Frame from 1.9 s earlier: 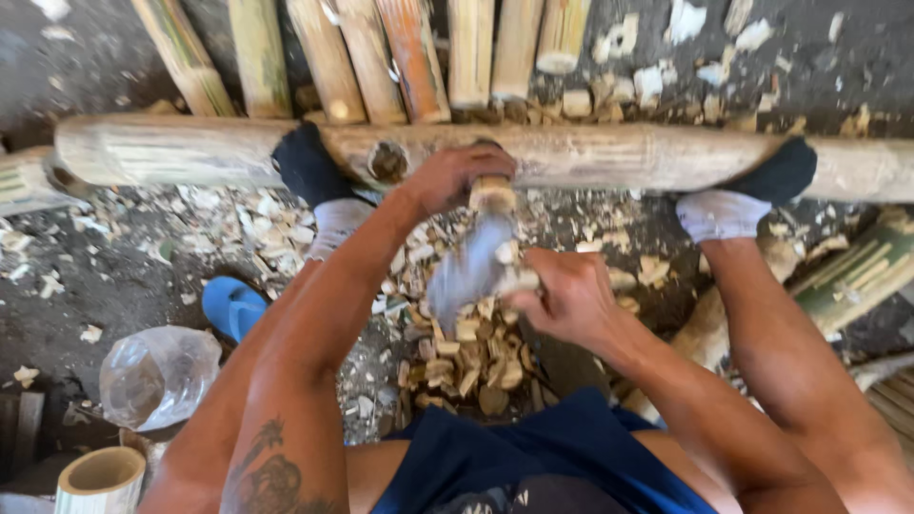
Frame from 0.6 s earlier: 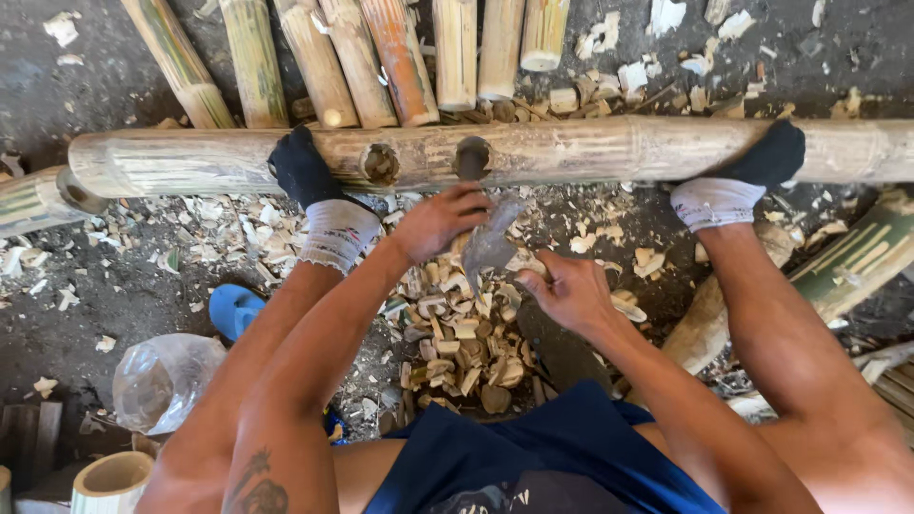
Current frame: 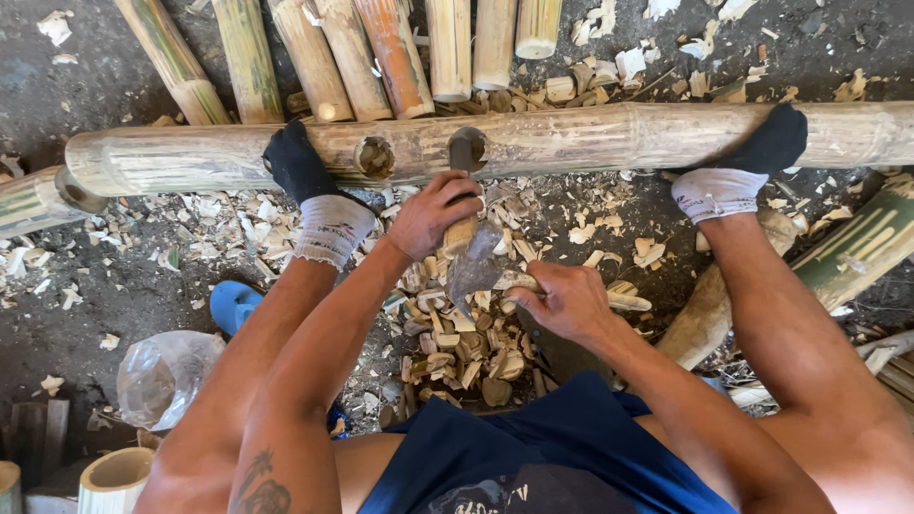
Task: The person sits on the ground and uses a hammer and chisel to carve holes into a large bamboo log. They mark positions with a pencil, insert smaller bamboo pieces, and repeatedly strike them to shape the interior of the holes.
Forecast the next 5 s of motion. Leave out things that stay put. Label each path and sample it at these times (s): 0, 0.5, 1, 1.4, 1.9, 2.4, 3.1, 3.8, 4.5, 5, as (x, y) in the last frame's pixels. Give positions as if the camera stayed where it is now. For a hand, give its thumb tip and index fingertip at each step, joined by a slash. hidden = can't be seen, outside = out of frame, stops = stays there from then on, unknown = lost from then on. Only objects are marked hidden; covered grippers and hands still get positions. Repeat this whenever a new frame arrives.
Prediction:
claw hammer with wooden handle: (517, 278) (502, 294) (494, 237) (523, 207) (514, 165) (561, 273) (545, 263) stops
gouge chisel with wooden handle: (460, 203) (462, 199) (469, 179) (466, 165) (475, 194) (484, 222) (492, 259) stops
long bamboo log with carved holes: (537, 141) (537, 141) (537, 141) (537, 141) (537, 141) (537, 141) (523, 155) (518, 173) (545, 160) (545, 160)
short pale bamboo piece with green patch: (310, 57) (310, 57) (310, 57) (310, 57) (310, 57) (310, 57) (310, 57) (310, 57) (266, 36) (327, 112)
left hand: (466, 218)/(480, 206) (467, 201)/(479, 190) (470, 212)/(476, 175) (462, 183)/(485, 166) (477, 184)/(488, 138) (505, 232)/(479, 206) (458, 191)/(469, 180) (467, 217)/(465, 200) (323, 107)/(273, 96) (326, 141)/(342, 143)
right hand: (512, 297)/(546, 299) (498, 299)/(527, 284) (486, 249)/(517, 253) (522, 209)/(531, 204) (510, 189)/(523, 194) (554, 277)/(576, 289) (530, 192)/(507, 124) (515, 204)/(490, 140) (410, 149)/(418, 143) (414, 162)/(405, 163)

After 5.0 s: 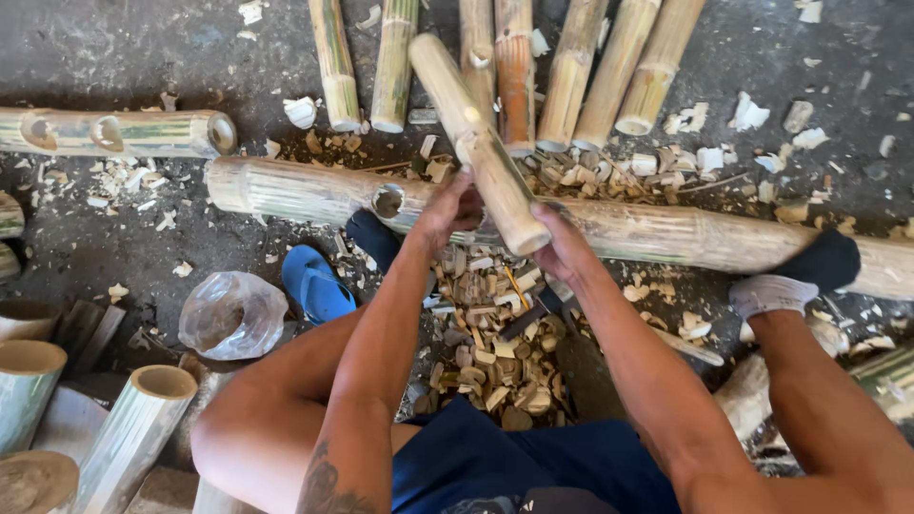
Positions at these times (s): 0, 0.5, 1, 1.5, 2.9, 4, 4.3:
claw hammer with wooden handle: (660, 337) (650, 342) (660, 341) outside (750, 191) (635, 355) (635, 355)
short pale bamboo piece with green patch: (478, 143) (575, 135) (628, 169) (650, 153) (615, 172) (685, 208) (711, 214)
left hand: (469, 165)/(467, 172) (613, 200)/(561, 128) (618, 253)/(597, 168) (693, 185)/(659, 71) (647, 224)/(629, 132) (711, 273)/(706, 150) (727, 276)/(719, 160)
right hand: (534, 200)/(516, 201) (603, 325)/(610, 310) (638, 351)/(642, 337) (889, 235)/(902, 215) (766, 237)/(762, 224) (729, 196)/(697, 163) (717, 203)/(684, 177)

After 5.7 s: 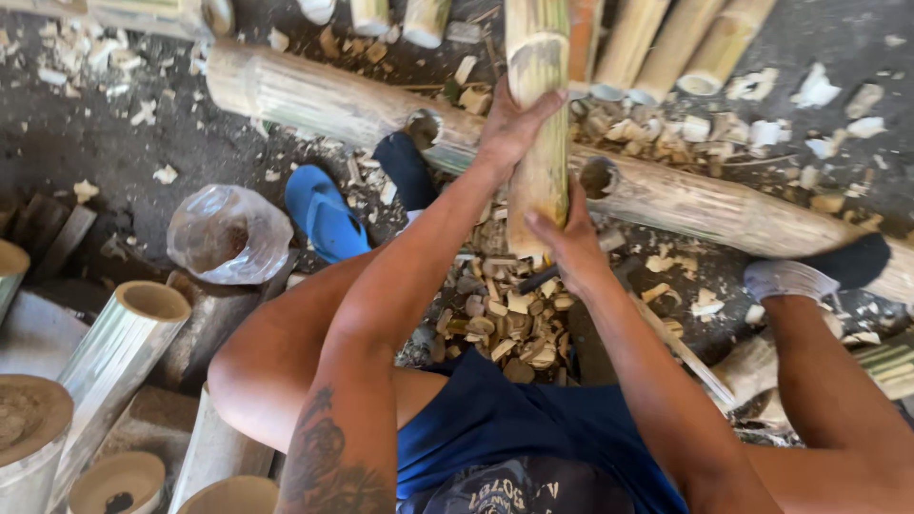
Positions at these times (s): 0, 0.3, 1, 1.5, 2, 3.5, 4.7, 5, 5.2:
long bamboo log with carved holes: (664, 200) (664, 200) (670, 194) (711, 207) (728, 205) (657, 183) (507, 148) stops
short pale bamboo piece with green patch: (537, 114) (547, 51) (517, 39) stops
left hand: (561, 95)/(520, 76) (507, 78)/(503, 70) (575, 151)/(578, 133) (686, 294)/(703, 280) (693, 262)/(743, 212) (617, 220)/(659, 160) (520, 199)/(560, 135) (573, 220)/(620, 158) (575, 224)/(615, 164)
right hand: (526, 214)/(567, 169) (525, 88)/(566, 57) (703, 207)/(725, 196) (711, 257)/(750, 230) (718, 275)/(771, 222) (702, 238)/(708, 184) (590, 225)/(619, 154) (663, 249)/(681, 181) (661, 251)/(676, 178)

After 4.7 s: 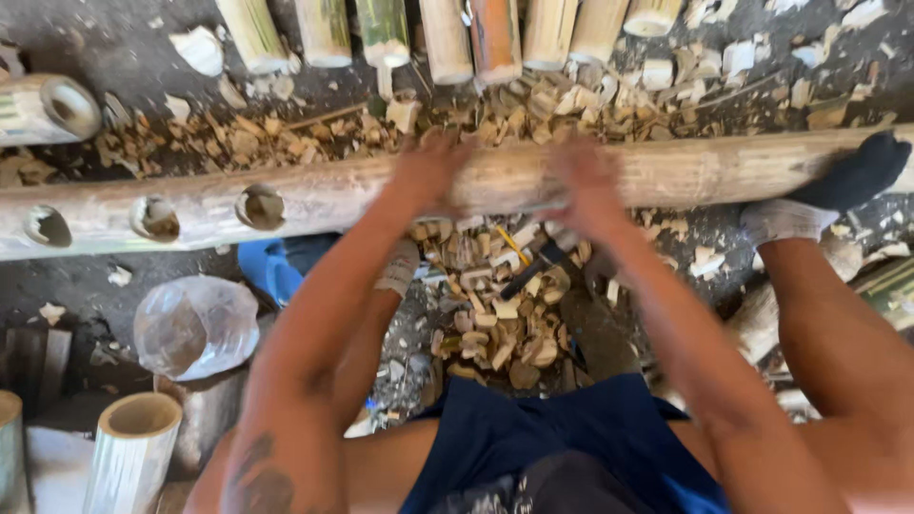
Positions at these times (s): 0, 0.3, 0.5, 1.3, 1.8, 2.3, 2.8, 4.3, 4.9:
long bamboo log with carved holes: (414, 186) (413, 181) (414, 185) (369, 175) stops
short green and tan bamboo piece: (446, 39) (446, 39) (446, 39) (446, 39) (446, 39) (446, 39) (446, 39) (446, 39) (429, 19)
yellow pencil: (510, 244) (510, 244) (510, 244) (496, 234) (579, 199) (596, 186) (590, 189) (591, 166) (578, 160)
left hand: (456, 215)/(473, 130) (520, 217)/(547, 133) (522, 223)/(544, 142) (463, 203)/(480, 137) (471, 207)/(481, 131) (473, 220)/(483, 141) (473, 220)/(479, 140) (485, 136)/(458, 112) (461, 65)/(407, 48)
right hand: (539, 219)/(544, 131) (624, 212)/(623, 132) (623, 218)/(616, 134) (499, 248)/(506, 237) (599, 176)/(581, 191) (559, 178)/(564, 174) (555, 179)/(559, 181) (554, 138)/(549, 130) (545, 133)/(541, 128)

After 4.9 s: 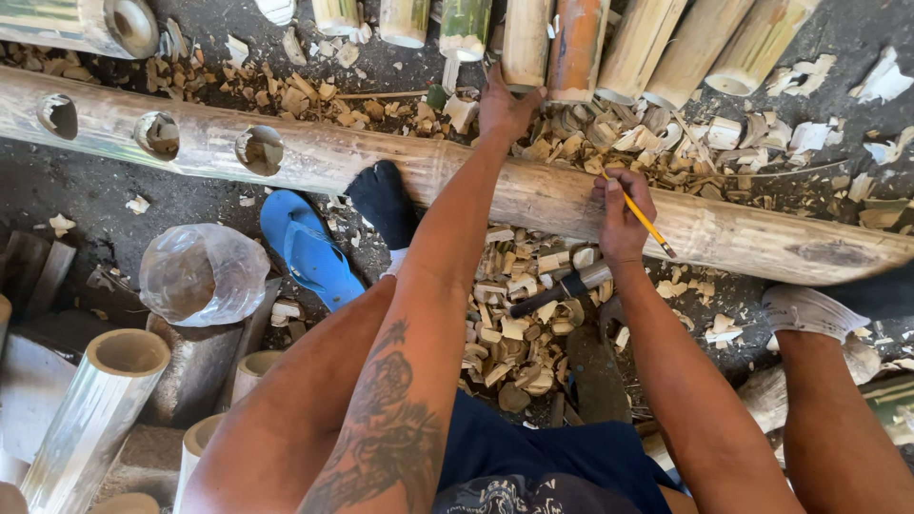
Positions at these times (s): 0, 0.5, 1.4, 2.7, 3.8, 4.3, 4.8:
short green and tan bamboo piece: (526, 40) (521, 34) (497, 43) hidden (893, 381) (881, 365) outside
yellow pencil: (641, 217) (636, 217) (638, 223) (605, 240) hidden hidden hidden
left hand: (543, 91)/(493, 60) (542, 75)/(480, 49) (500, 48)/(469, 33) unknown
right hand: (614, 181)/(609, 175) (610, 183)/(607, 175) (614, 186)/(612, 178) (561, 245)/(600, 182) (579, 205)/(588, 188) (578, 208)/(585, 193) (575, 208)/(582, 197)

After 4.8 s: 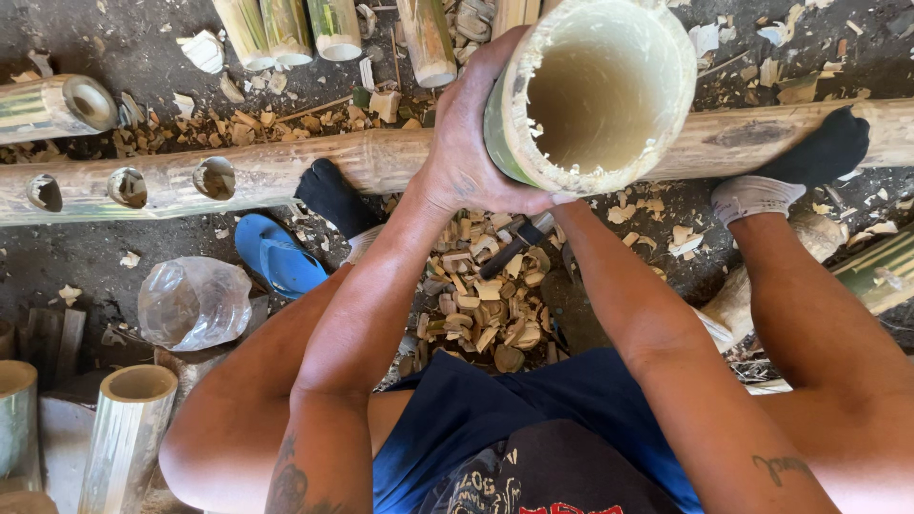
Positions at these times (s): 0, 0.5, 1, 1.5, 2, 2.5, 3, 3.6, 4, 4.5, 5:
short green and tan bamboo piece: (571, 107) (564, 101) (565, 99) (552, 100) (558, 88) (569, 100) (557, 92) (578, 90) (587, 79) (597, 32) outside
yellow pencil: hidden hidden hidden hidden (490, 241) (468, 218) (485, 204) (476, 164) (470, 137) (462, 104) hidden
left hand: (566, 188)/(531, 34) (560, 190)/(516, 39) (562, 182)/(520, 24) (559, 176)/(517, 21) (558, 175)/(511, 22) (560, 184)/(517, 27) (559, 173)/(508, 25) (567, 180)/(514, 27) (567, 169)/(516, 13) (575, 133)/outside (554, 108)/outside
right hand: (494, 156)/(497, 145) (493, 157)/(496, 149) (495, 159)/(497, 154) (508, 167)/(511, 165) (477, 233)/(478, 221) (459, 214)/(466, 206) (475, 205)/(474, 202) (533, 157)/(532, 156) (533, 152)/(532, 150) (475, 94)/(473, 94) (473, 89)/(470, 89)

